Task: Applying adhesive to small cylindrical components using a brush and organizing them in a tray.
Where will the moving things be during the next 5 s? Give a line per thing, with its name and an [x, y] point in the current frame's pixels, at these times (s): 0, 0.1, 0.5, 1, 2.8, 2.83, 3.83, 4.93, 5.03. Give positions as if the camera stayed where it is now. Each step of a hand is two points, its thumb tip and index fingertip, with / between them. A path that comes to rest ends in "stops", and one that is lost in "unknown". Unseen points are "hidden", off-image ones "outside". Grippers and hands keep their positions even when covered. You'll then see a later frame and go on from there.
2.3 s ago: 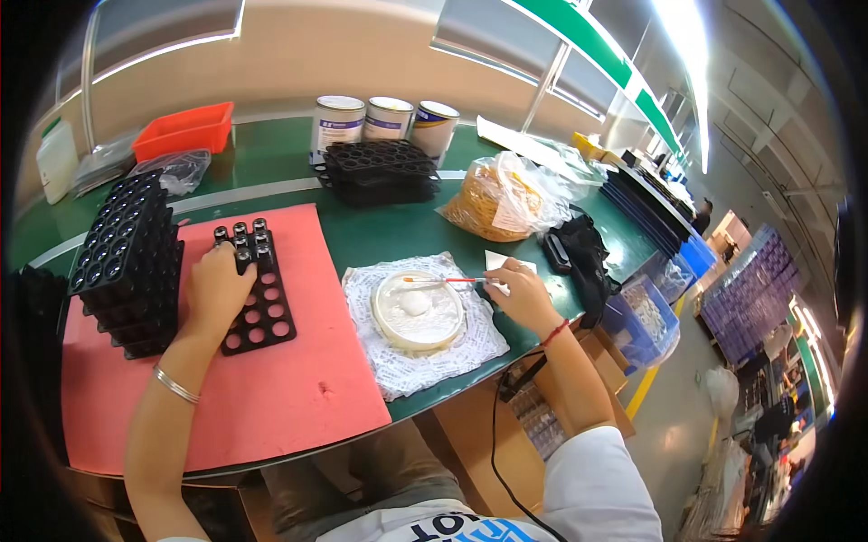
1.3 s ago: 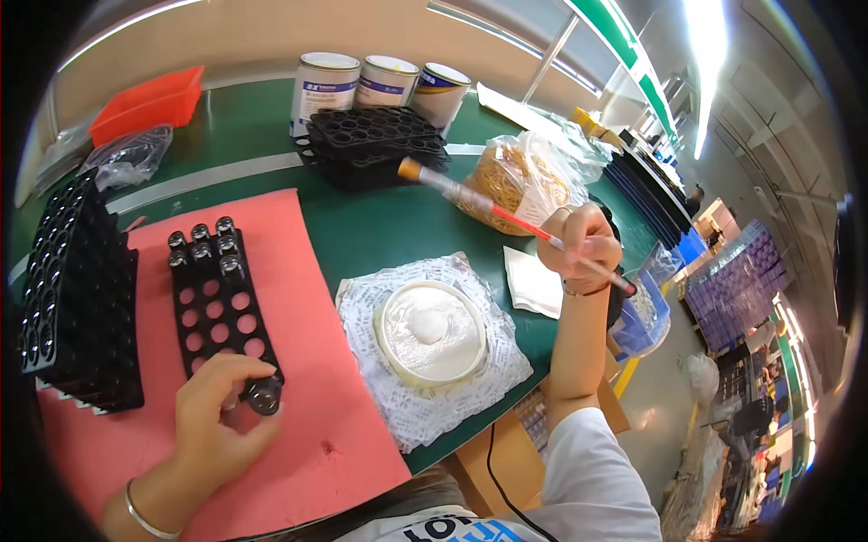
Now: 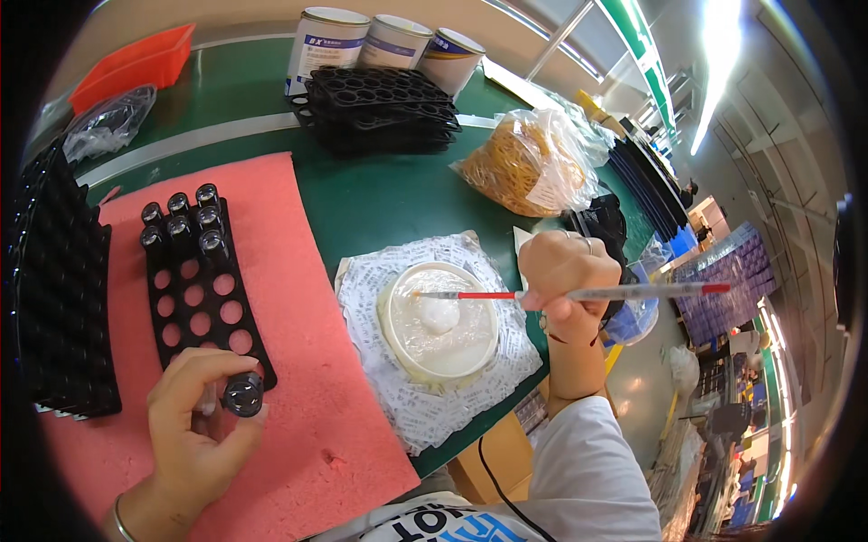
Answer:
thin red-handled brush: [536, 294] [534, 305] [534, 223] [533, 213] [563, 190] [566, 192] [455, 339] [453, 321] [454, 320]
small black cylindrical component: [243, 394] [242, 394] [239, 393] [237, 391] [225, 381] [226, 381] [262, 363] [267, 369] [268, 368]
left hand: [252, 410]/[243, 370] [252, 410]/[243, 370] [254, 411]/[241, 370] [249, 411]/[237, 368] [252, 410]/[222, 364] [253, 409]/[223, 363] [278, 410]/[252, 372] [266, 411]/[262, 373] [268, 412]/[266, 368]
right hand: [546, 307]/[535, 301] [547, 317]/[534, 312] [579, 182]/[561, 199] [580, 174]/[565, 185] [595, 160]/[581, 172] [601, 162]/[587, 173] [541, 338]/[539, 315] [532, 317]/[528, 297] [531, 314]/[529, 295]

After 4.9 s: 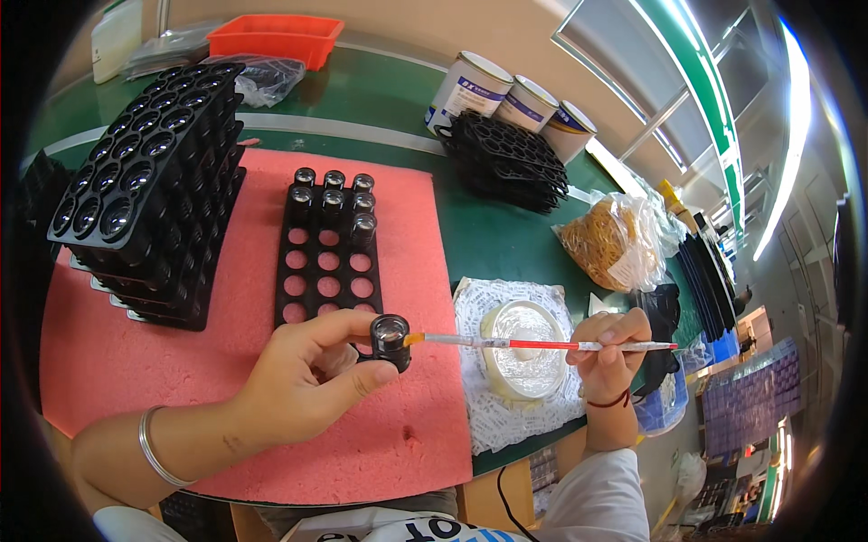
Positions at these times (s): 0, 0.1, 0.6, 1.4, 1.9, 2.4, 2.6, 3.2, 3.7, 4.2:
thin red-handled brush: [551, 344] [551, 343] [554, 360] [550, 340] [582, 299] [598, 268] [601, 265] [602, 265] [601, 264] [593, 263]
small black cylindrical component: [391, 341] [390, 342] [388, 340] [390, 341] [399, 371] outside [208, 40] [217, 54] [225, 54] [225, 54]
small black cylindrical component: [300, 202] [300, 202] [300, 202] [300, 202] [300, 202] [300, 202] [300, 202] [300, 202] [322, 229] [349, 259]
left hand: [388, 373]/[390, 343] [388, 375]/[394, 339] [399, 375]/[380, 338] [394, 373]/[387, 340] [397, 402]/[395, 358] [239, 13]/outside [209, 53]/[190, 51] [218, 64]/[197, 58] [306, 218]/[282, 190] [345, 268]/[330, 244]
right hand: [610, 351]/[608, 339] [610, 348]/[608, 337] [618, 362]/[616, 345] [610, 343]/[603, 331] [634, 312]/[625, 310] [638, 286]/[632, 286] [634, 279]/[627, 277] [631, 279]/[625, 274] [627, 278]/[623, 272] [622, 277]/[617, 271]

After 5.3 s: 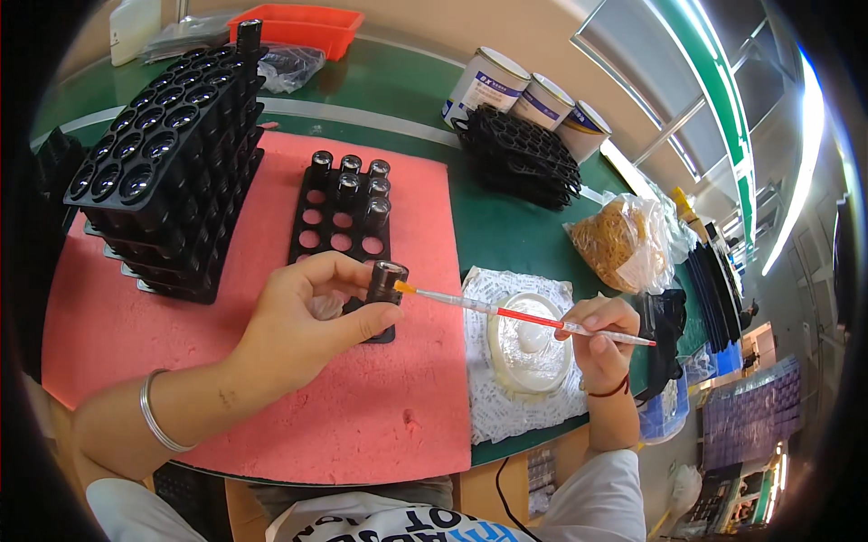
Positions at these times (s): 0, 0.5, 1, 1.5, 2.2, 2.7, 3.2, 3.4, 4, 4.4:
thin red-handled brush: [534, 320] [531, 317] [540, 306] [533, 330] [536, 315] [559, 292] [542, 318] [538, 320] [543, 318] [569, 289]
small black cylindrical component: [385, 285] [385, 283] [386, 281] [389, 287] [390, 290] [390, 289] [392, 297] [393, 299] [395, 305] [395, 320]
left hand: [391, 316]/[382, 285] [388, 314]/[380, 288] [384, 307]/[386, 282] [394, 316]/[386, 285] [388, 315]/[389, 285] [390, 315]/[392, 287] [396, 322]/[385, 301] [396, 323]/[384, 304] [393, 321]/[388, 305] [396, 354]/[402, 315]
right hand: [600, 340]/[586, 325] [591, 337]/[581, 325] [596, 331]/[586, 319] [602, 351]/[591, 334] [596, 335]/[585, 321] [611, 315]/[600, 308] [597, 344]/[598, 342] [588, 348]/[592, 346] [588, 340]/[589, 341] [609, 325]/[604, 319]

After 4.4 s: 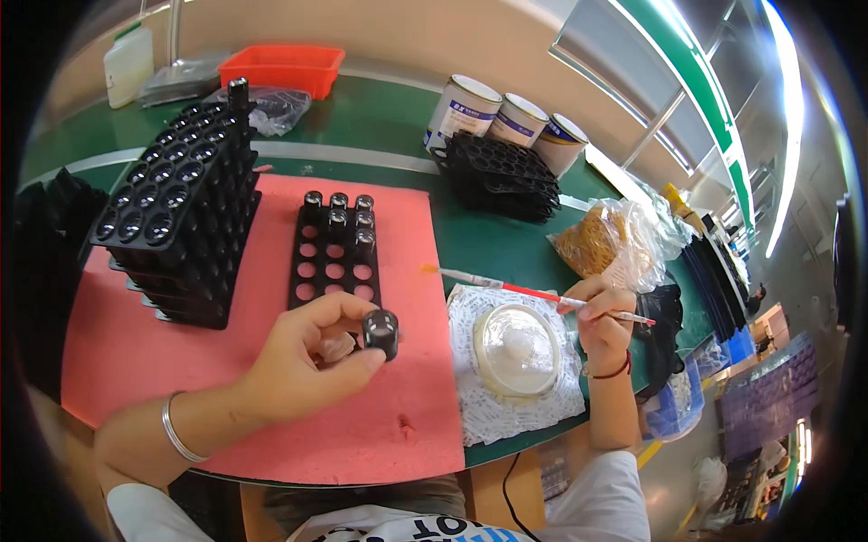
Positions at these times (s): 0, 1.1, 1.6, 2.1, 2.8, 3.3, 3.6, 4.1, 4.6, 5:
thin red-handled brush: [545, 295] [568, 262] [567, 264] [596, 271] [626, 319] [605, 326] [594, 342] [593, 345] [592, 305] [586, 293]
small black cylindrical component: [381, 333] [214, 94] [205, 95] [215, 94] stops
small black cylindrical component: [338, 221] [338, 221] [338, 221] [348, 266] [369, 339] [373, 368] [379, 362] [382, 363] [374, 344] [375, 328]
left hand: [380, 360]/[384, 327] [209, 106]/[201, 105] [193, 100]/[185, 94] [336, 243]/[319, 216] [358, 344]/[363, 319] [368, 378]/[372, 346] [373, 375]/[380, 341] [372, 377]/[383, 341] [372, 370]/[375, 337] [381, 358]/[374, 324]
right hand: [589, 325]/[580, 320] [603, 297]/[598, 288] [602, 296]/[596, 288] [646, 283]/[622, 279] [684, 315]/[641, 318] [666, 320]/[629, 329] [655, 354]/[621, 346] [654, 346]/[619, 348] [657, 257]/[637, 282] [643, 257]/[626, 277]

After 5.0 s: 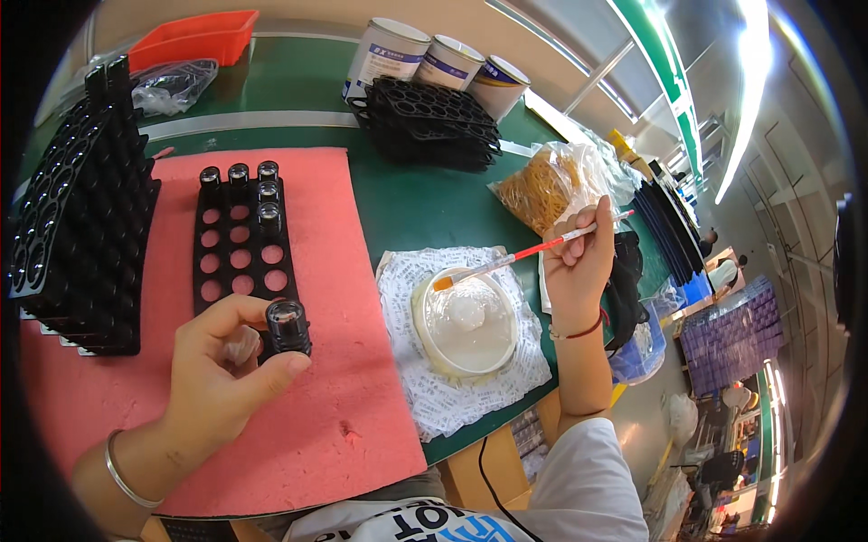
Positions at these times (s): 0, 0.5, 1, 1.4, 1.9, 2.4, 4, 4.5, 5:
thin red-handled brush: [540, 248] [510, 283] [479, 303] [478, 298] [506, 288] [482, 315] [510, 239] [509, 230] [504, 234]
small black cylindrical component: [287, 328] [306, 323] [306, 324] [302, 318] [304, 318] [299, 319] hidden [83, 92] [75, 95]
left hand: [300, 365]/[285, 323] [312, 361]/[299, 328] [314, 365]/[305, 330] [305, 355]/[304, 319] [311, 357]/[300, 324] [313, 356]/[284, 324] unknown
right hand: [605, 205]/[587, 228] [612, 265]/[576, 274] [586, 292]/[549, 294] [576, 291]/[542, 291] [605, 276]/[568, 278] [590, 303]/[555, 302] [585, 249]/[554, 247] [578, 239]/[551, 238] [573, 240]/[546, 238]

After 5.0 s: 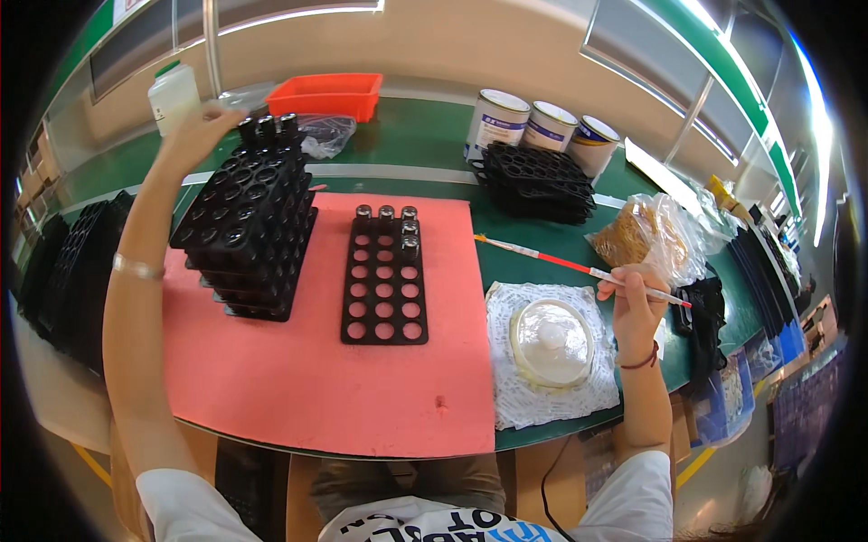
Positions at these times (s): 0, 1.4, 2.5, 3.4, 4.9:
thin red-handled brush: [585, 270] [632, 322] [621, 325] [594, 296] [572, 310]
small black cylindrical component: [411, 247] [434, 344] [455, 387] [450, 320] [449, 317]
left hand: [244, 115]/[230, 121] [430, 344]/[436, 322] [443, 396]/[454, 370] [452, 334]/[449, 324] [445, 330]/[449, 316]
right hand: [636, 274]/[617, 274] [684, 323]/[650, 324] [696, 295]/[656, 320] [669, 258]/[640, 280] [652, 294]/[624, 303]

